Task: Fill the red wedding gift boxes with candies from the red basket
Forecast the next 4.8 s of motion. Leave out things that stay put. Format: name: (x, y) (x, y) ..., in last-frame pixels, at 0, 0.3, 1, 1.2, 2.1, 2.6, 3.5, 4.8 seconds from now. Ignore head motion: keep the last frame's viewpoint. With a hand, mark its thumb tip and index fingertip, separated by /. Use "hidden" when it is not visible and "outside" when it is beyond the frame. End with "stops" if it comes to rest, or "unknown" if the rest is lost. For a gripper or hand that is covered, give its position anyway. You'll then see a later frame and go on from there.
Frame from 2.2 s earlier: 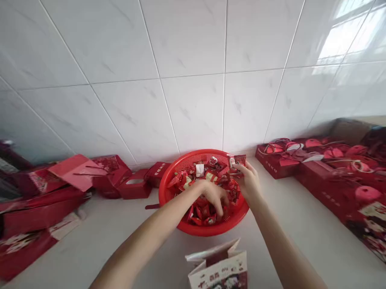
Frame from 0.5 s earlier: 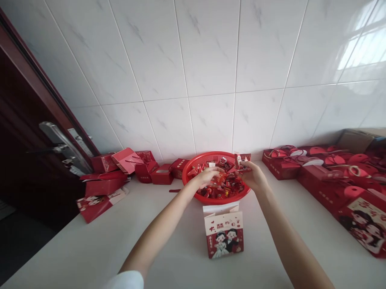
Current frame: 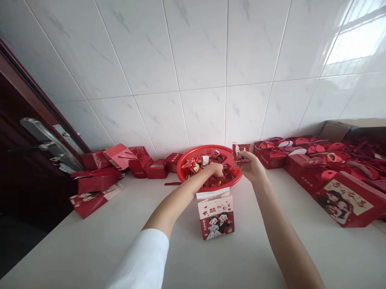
handful of red wrapped candies: (241, 153) (241, 153) (221, 161) (219, 164) (229, 162) (229, 162) (221, 179) (223, 188)
red wrapped candy: hidden hidden hidden (200, 176) (204, 184) (213, 193) hidden hidden
left hand: (222, 178)/(224, 174) (227, 170)/(223, 170) (213, 161)/(212, 162) (208, 164)/(210, 166) (210, 188)/(209, 175) (219, 195)/(220, 191) (216, 206)/(214, 191) (215, 210)/(216, 187)
right hand: (236, 152)/(241, 152) (237, 152)/(241, 152) (215, 165)/(217, 159) (212, 168)/(213, 160) (220, 167)/(222, 157) (221, 167)/(222, 157) (214, 184)/(210, 174) (215, 197)/(215, 193)

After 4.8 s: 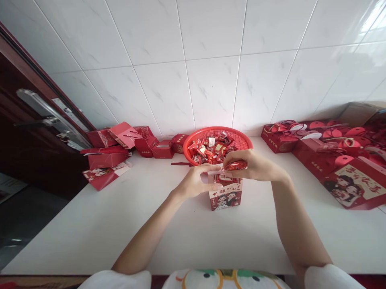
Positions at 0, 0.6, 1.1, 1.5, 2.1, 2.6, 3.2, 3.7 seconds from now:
gift box with cartoon bride and groom: (225, 193) (226, 192) (226, 193) (226, 194) (226, 192) (221, 179) (231, 182) (229, 186)
handful of red wrapped candies: (234, 167) (234, 162) (227, 175) (226, 177) hidden hidden hidden hidden
left hand: (224, 188)/(224, 167) (224, 188)/(224, 169) (225, 190)/(226, 169) (225, 191)/(227, 170) (221, 188)/(225, 170) (211, 161)/(208, 145) (213, 164)/(214, 153) (216, 167)/(214, 162)
right hand: (225, 176)/(225, 172) (223, 170)/(226, 167) (224, 180)/(218, 181) (223, 184)/(215, 186) (233, 163)/(229, 159) (227, 160)/(233, 161) (231, 151)/(231, 151) (231, 153)/(230, 155)

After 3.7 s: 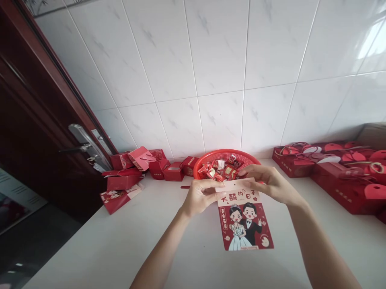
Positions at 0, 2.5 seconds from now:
gift box with cartoon bride and groom: (243, 217) outside
left hand: (228, 195)/(225, 188) (227, 190)/(231, 195)
right hand: (243, 181)/(241, 182) (381, 192)/(382, 192)

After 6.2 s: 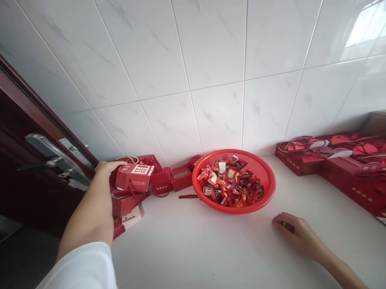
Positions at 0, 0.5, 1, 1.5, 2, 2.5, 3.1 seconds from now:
red gift box with rope handles: hidden (130, 141) (243, 251) (259, 256) (265, 264) (265, 267) (260, 254)
right hand: (275, 221)/(274, 229) (275, 223)/(273, 231) (291, 254)/(268, 216) (272, 227)/(287, 248) (273, 217)/(284, 243) (272, 224)/(269, 222) (258, 267)/(259, 252)

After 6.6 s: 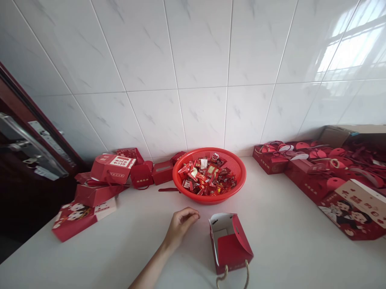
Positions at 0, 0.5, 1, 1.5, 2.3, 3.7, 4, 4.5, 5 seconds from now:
red gift box with rope handles: (230, 242) (230, 242) (230, 242) (230, 242) (227, 237) (214, 228) stops
left hand: (200, 214)/(199, 220) (206, 220)/(205, 224) (200, 215)/(202, 219) (210, 228)/(222, 212) (213, 257)/(213, 212) (194, 198)/(196, 191) (207, 197)/(213, 189) (208, 184)/(210, 178) (214, 169)/(213, 170)

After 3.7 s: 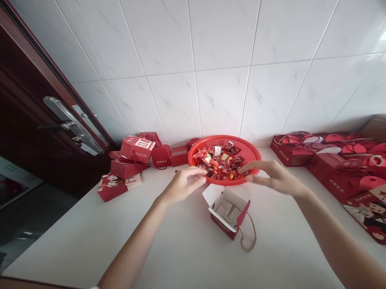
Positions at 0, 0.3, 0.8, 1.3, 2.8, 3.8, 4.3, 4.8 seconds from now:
left hand: (208, 179)/(210, 174) (219, 180)/(225, 174) (220, 170)/(223, 164) (227, 155)/(226, 157) (225, 162)/(228, 155) (228, 159)/(231, 147) (228, 153)/(228, 150) (230, 156)/(227, 151)
right hand: (243, 179)/(238, 174) (228, 154)/(227, 155) (227, 160)/(225, 159) (231, 161)/(224, 157) (230, 152)/(228, 153) (230, 154)/(228, 153) (236, 153)/(233, 147) (229, 156)/(228, 151)

